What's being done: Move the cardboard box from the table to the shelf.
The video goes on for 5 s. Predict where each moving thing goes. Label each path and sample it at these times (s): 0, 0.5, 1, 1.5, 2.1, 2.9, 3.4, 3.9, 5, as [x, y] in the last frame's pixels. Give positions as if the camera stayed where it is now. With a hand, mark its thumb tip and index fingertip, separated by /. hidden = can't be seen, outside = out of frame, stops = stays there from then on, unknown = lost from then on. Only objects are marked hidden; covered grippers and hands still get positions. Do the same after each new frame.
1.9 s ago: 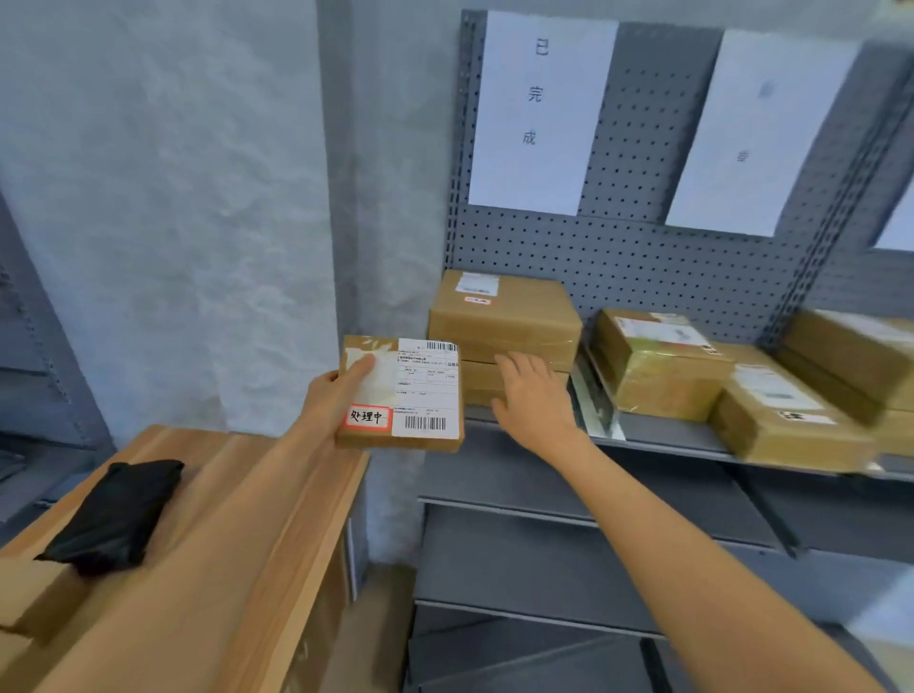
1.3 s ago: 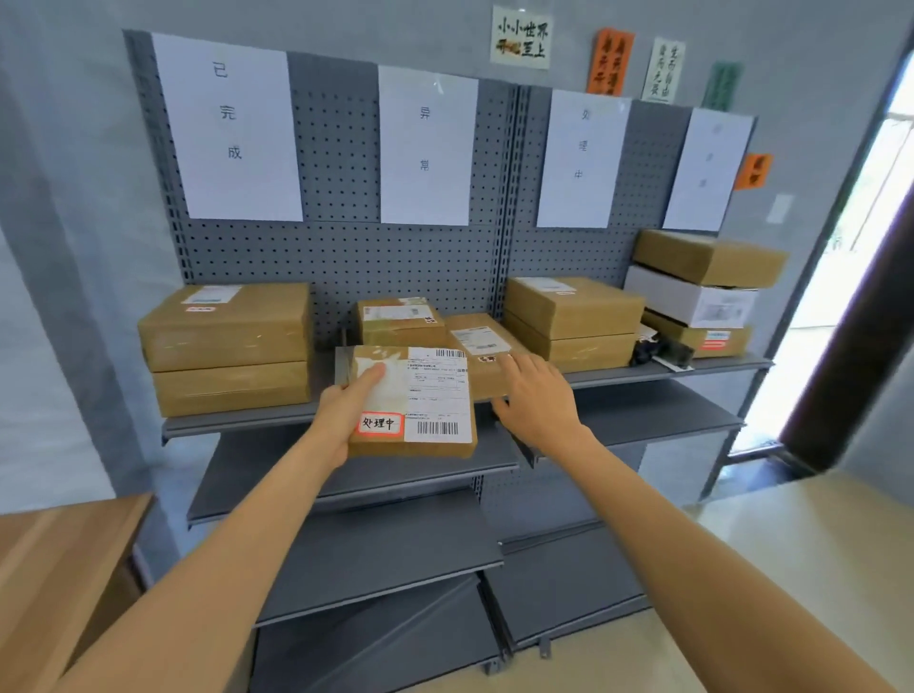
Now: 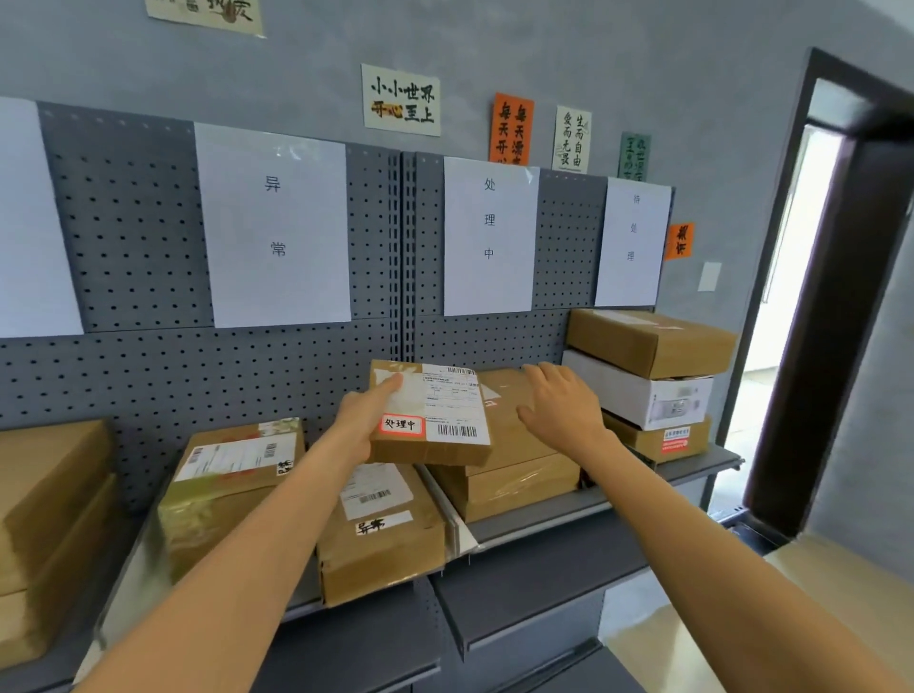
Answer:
flat cardboard box with red-bordered sticker: [428, 412] [469, 370] [467, 374] [470, 371] [467, 372] hidden hidden hidden hidden
left hand: [402, 379]/[390, 393] [438, 356]/[426, 367] [435, 364]/[426, 376] [441, 359]/[432, 371] [417, 357]/[396, 344] outside unknown
right hand: [522, 400]/[524, 367] [521, 351]/[517, 330] [507, 354]/[505, 334] [510, 360]/[505, 340] [495, 345]/[487, 330] outside unknown

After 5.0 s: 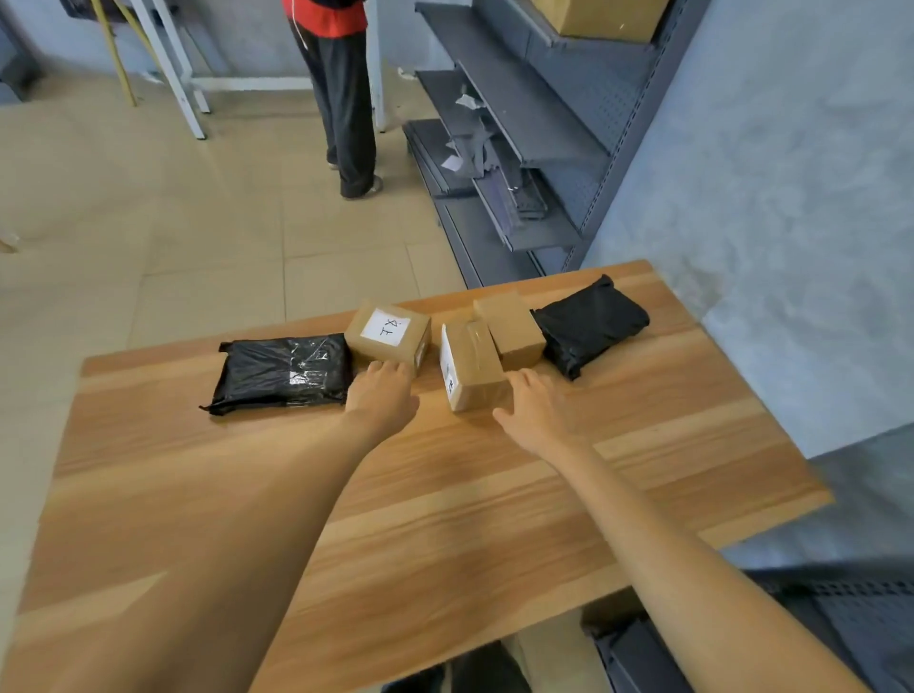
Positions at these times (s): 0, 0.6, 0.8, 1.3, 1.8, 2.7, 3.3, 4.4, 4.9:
small taped cardboard box with black-lettered sticker: [470, 364] [469, 348] [463, 347] [449, 331] [449, 266] [452, 304] [448, 296] [441, 253] [492, 234]
left hand: [414, 391]/[402, 373] [500, 361]/[447, 337] [508, 367]/[439, 336] [480, 352]/[423, 323] [464, 271]/[438, 260] [478, 272]/[407, 265] [445, 266]/[435, 262] [439, 212]/[440, 247] [490, 183]/[493, 220]
right hand: [495, 402]/[508, 368] [535, 381]/[546, 351] [539, 380]/[549, 351] [528, 367]/[536, 339] [496, 251]/[490, 263] [438, 306]/[486, 245] [465, 288]/[483, 268] [530, 246]/[542, 195] [589, 238]/[612, 189]

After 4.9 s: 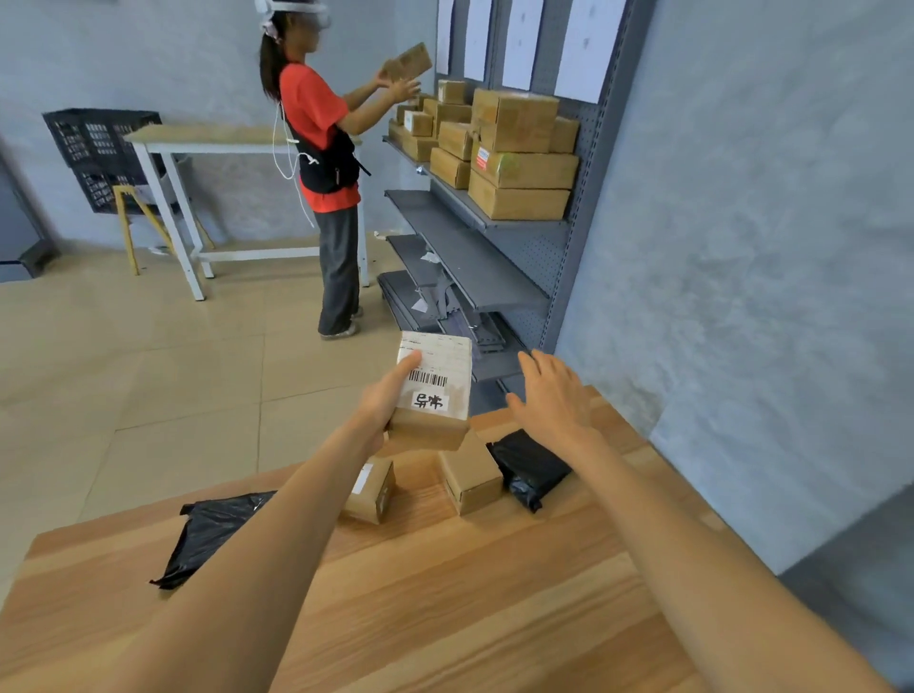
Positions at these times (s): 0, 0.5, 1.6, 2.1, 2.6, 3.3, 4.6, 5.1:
small taped cardboard box with black-lettered sticker: [431, 390] [565, 451] hidden hidden hidden hidden hidden hidden
left hand: [422, 355]/[430, 379] [571, 399]/[569, 424] unknown
right hand: [510, 389]/[524, 349] [692, 475]/[732, 420] unknown

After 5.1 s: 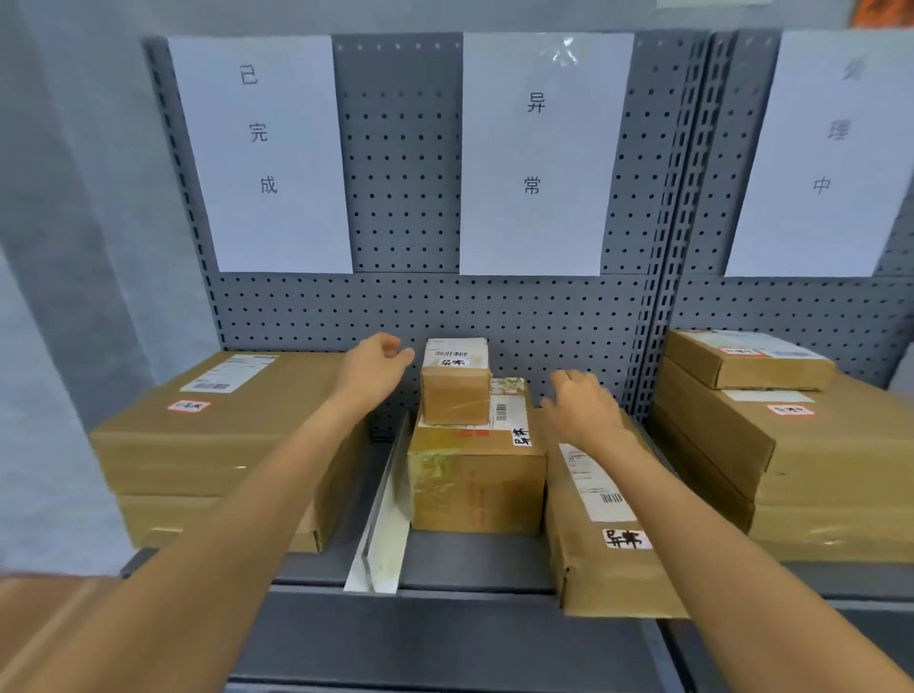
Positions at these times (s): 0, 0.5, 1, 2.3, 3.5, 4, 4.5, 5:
left hand: [409, 346]/[396, 338] [199, 502]/[196, 468] outside unknown
right hand: [552, 392]/[555, 376] [337, 468]/[344, 421] outside outside outside outside outside outside

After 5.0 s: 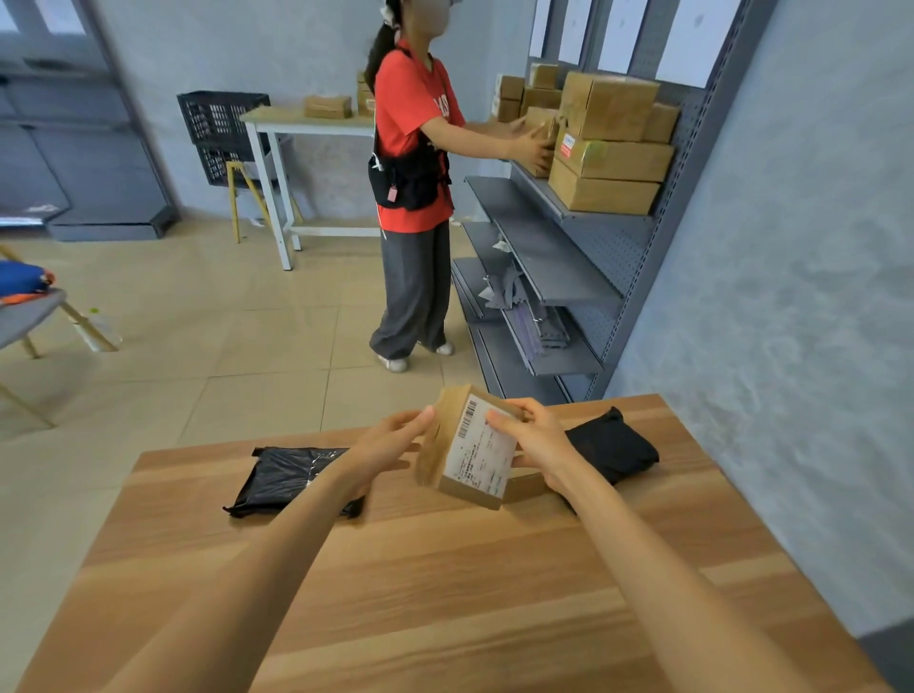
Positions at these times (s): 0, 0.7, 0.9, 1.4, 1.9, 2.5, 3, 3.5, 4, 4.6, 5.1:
small cardboard box with white note and red-bordered sticker: [470, 444] [466, 431] [451, 431] [482, 420] [489, 414] [506, 389] [614, 416] outside hidden hidden hidden
left hand: [438, 406]/[431, 415] [465, 440]/[440, 411] [449, 428]/[447, 418] [441, 392]/[435, 379] [484, 427]/[454, 359] [490, 369]/[487, 377] [601, 367]/[590, 387] outside unknown
right hand: [487, 414]/[497, 407] [480, 397]/[497, 401] [482, 392]/[495, 385] [500, 383]/[498, 403] [510, 378]/[503, 407] [591, 413]/[601, 385] [733, 455]/[737, 417] outside unknown

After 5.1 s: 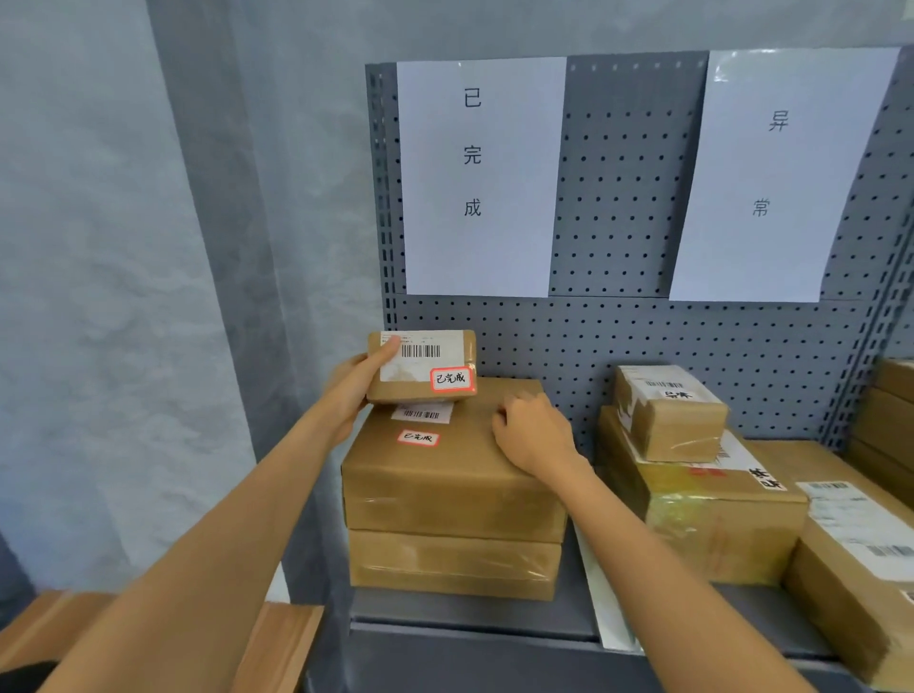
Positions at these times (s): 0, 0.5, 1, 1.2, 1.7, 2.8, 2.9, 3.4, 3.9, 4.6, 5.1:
left hand: [398, 342]/[402, 352] [415, 349]/[410, 343] [417, 366]/[409, 340] [401, 357]/[391, 347] [340, 417]/[321, 382] outside outside outside outside outside outside
right hand: [499, 407]/[505, 417] [497, 406]/[505, 406] [498, 407]/[504, 407] [499, 408]/[505, 410] [479, 394]/[480, 385] outside outside outside outside outside outside

